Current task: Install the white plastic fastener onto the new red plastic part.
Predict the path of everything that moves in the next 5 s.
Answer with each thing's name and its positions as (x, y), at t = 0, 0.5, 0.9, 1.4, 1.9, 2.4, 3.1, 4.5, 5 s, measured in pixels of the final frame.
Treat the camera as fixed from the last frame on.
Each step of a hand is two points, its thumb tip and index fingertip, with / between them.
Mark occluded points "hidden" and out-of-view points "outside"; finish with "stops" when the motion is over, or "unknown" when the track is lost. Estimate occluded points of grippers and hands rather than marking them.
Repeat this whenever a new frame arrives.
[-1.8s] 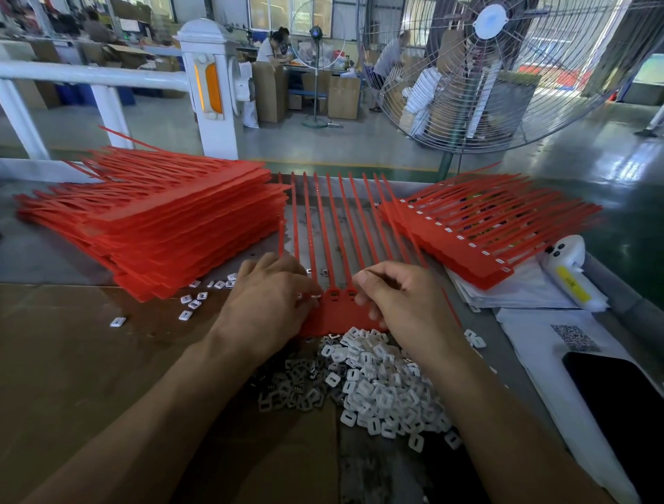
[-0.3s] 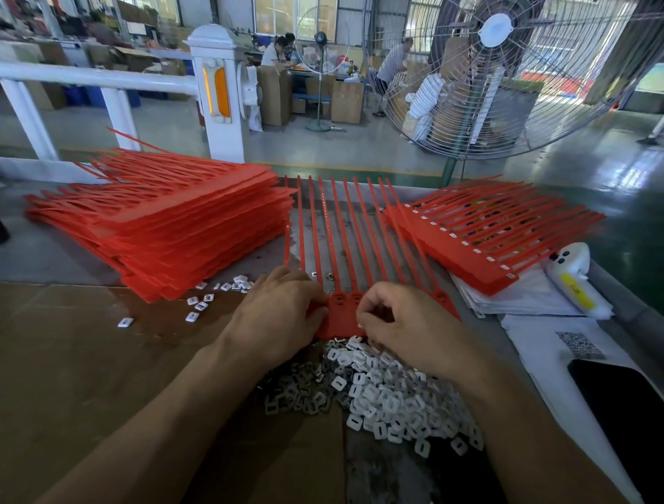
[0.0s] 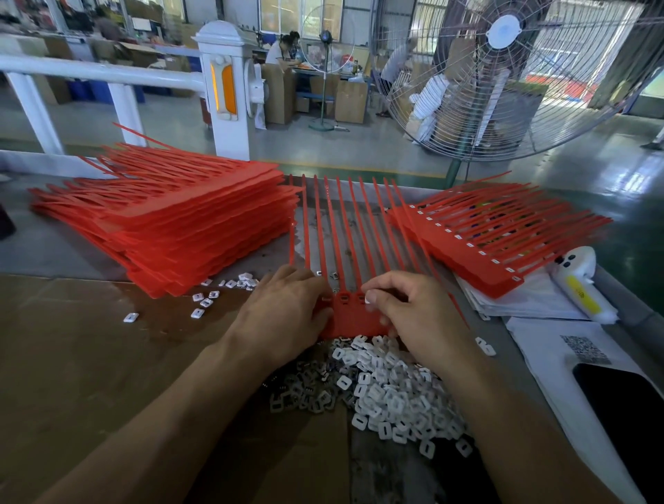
white plastic fastener: (368, 299) (354, 289) (351, 287) (346, 295) stops
white plastic fastener: hidden hidden hidden hidden hidden hidden hidden (376, 303) (379, 286)
left hand: (336, 300)/(337, 284) (359, 298)/(358, 282) (352, 290)/(349, 279) (348, 291)/(345, 283) (332, 291)/(349, 278) (336, 304)/(360, 283) (345, 301)/(354, 292) (319, 284)/(337, 271) (341, 312)/(322, 276)
right hand: (367, 290)/(360, 289) (359, 280)/(353, 289) (374, 271)/(361, 286) (375, 278)/(369, 292) (375, 281)/(370, 296) (372, 283)/(368, 297) (360, 343)/(363, 340) (375, 298)/(372, 297) (386, 281)/(379, 284)

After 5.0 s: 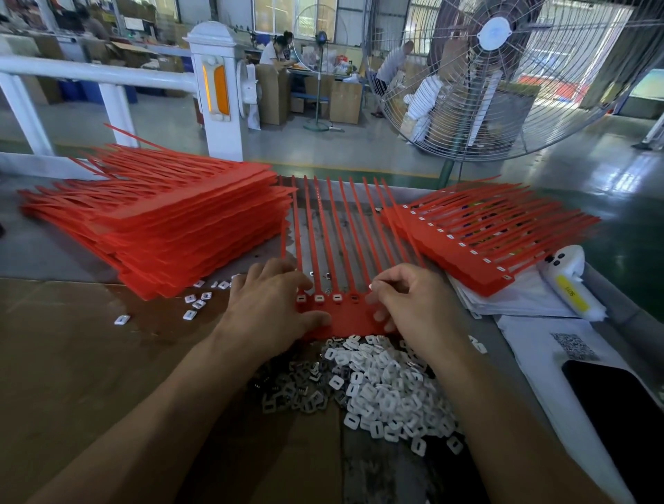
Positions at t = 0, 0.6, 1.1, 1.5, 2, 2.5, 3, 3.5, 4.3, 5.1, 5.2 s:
white plastic fastener: (371, 286) (357, 296) stops
white plastic fastener: hidden hidden hidden hidden hidden hidden (352, 341) (365, 307) (381, 291) (374, 296) (374, 295)
right hand: (378, 281)/(372, 284) (357, 281)/(357, 290) (368, 289)/(358, 287) (365, 296)/(366, 306) (366, 298)/(352, 296) (370, 301)/(351, 290) (356, 337)/(347, 330) (367, 299)/(366, 304) (380, 292)/(373, 282) (383, 295)/(372, 281) (384, 296)/(375, 285)

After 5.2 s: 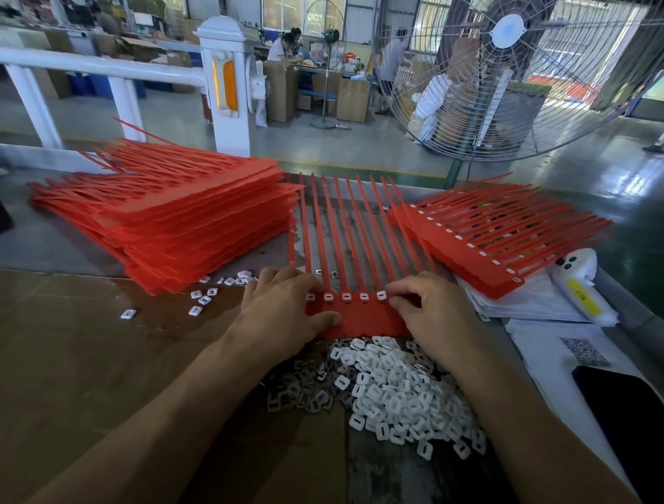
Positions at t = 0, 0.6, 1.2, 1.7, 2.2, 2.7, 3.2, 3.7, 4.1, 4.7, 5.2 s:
white plastic fastener: hidden hidden hidden (355, 343) (385, 299) (404, 287) (397, 293) (396, 295) (397, 295) hidden hidden
right hand: (392, 295)/(382, 285) (389, 301)/(377, 296) (395, 302)/(377, 292) (355, 342)/(353, 336) (385, 298)/(378, 292) (404, 284)/(402, 281) (398, 286)/(397, 279) (397, 291)/(395, 281) (411, 293)/(401, 286) (405, 304)/(395, 301) (394, 306)/(384, 304)

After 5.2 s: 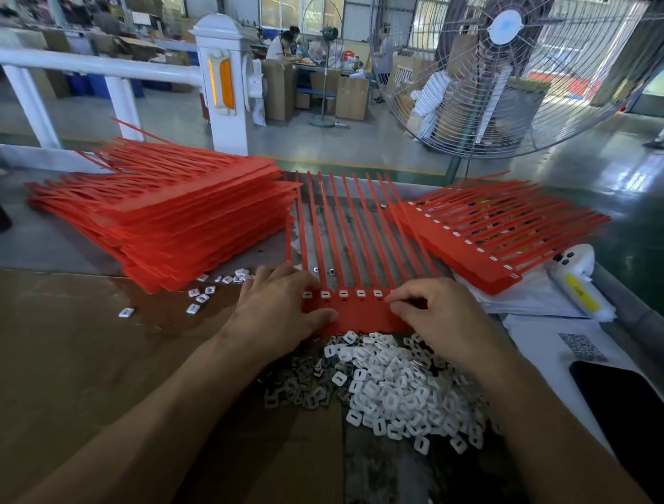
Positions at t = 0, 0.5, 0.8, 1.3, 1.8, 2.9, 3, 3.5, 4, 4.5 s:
white plastic fastener: hidden hidden (364, 340) (375, 305) (399, 284) (411, 290) stops
right hand: (392, 303)/(381, 301) (363, 340)/(364, 333) (363, 342)/(365, 337) (374, 307)/(370, 300) (402, 280)/(393, 275) (415, 289)/(407, 279) (416, 289)/(409, 280) (424, 291)/(413, 279) (421, 292)/(408, 290) (417, 290)/(410, 291)

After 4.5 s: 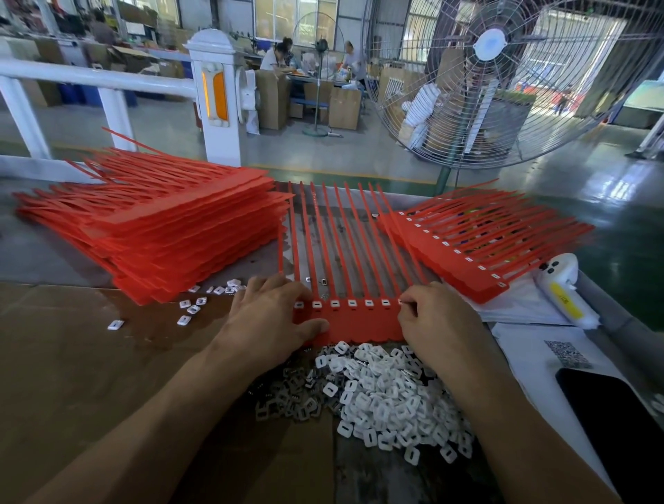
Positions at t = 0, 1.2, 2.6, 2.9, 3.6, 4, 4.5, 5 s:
white plastic fastener: hidden (366, 350) (376, 298) (420, 278) (419, 299) stops
right hand: (408, 300)/(401, 300) (366, 352)/(366, 345) (379, 306)/(374, 290) (422, 277)/(420, 271) (418, 296)/(414, 288) (418, 297)/(414, 289) (420, 296)/(418, 292) (427, 306)/(414, 309)

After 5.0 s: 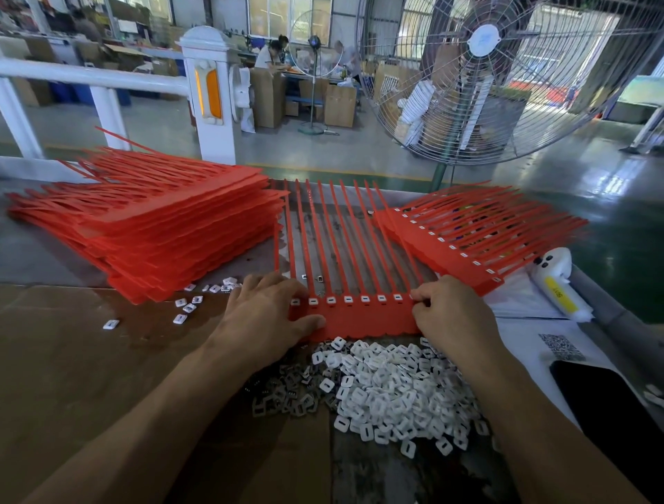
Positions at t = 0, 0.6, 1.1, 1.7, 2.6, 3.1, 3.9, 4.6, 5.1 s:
white plastic fastener: hidden hidden hidden (374, 358) (400, 288) (434, 285) (429, 294) (427, 295) hidden
right hand: (422, 302)/(409, 304) (411, 296)/(410, 301) (366, 343)/(365, 339) (370, 353)/(374, 349) (401, 285)/(400, 282) (438, 278)/(432, 273) (434, 285)/(428, 285) (435, 300)/(432, 316) (431, 296)/(428, 300)

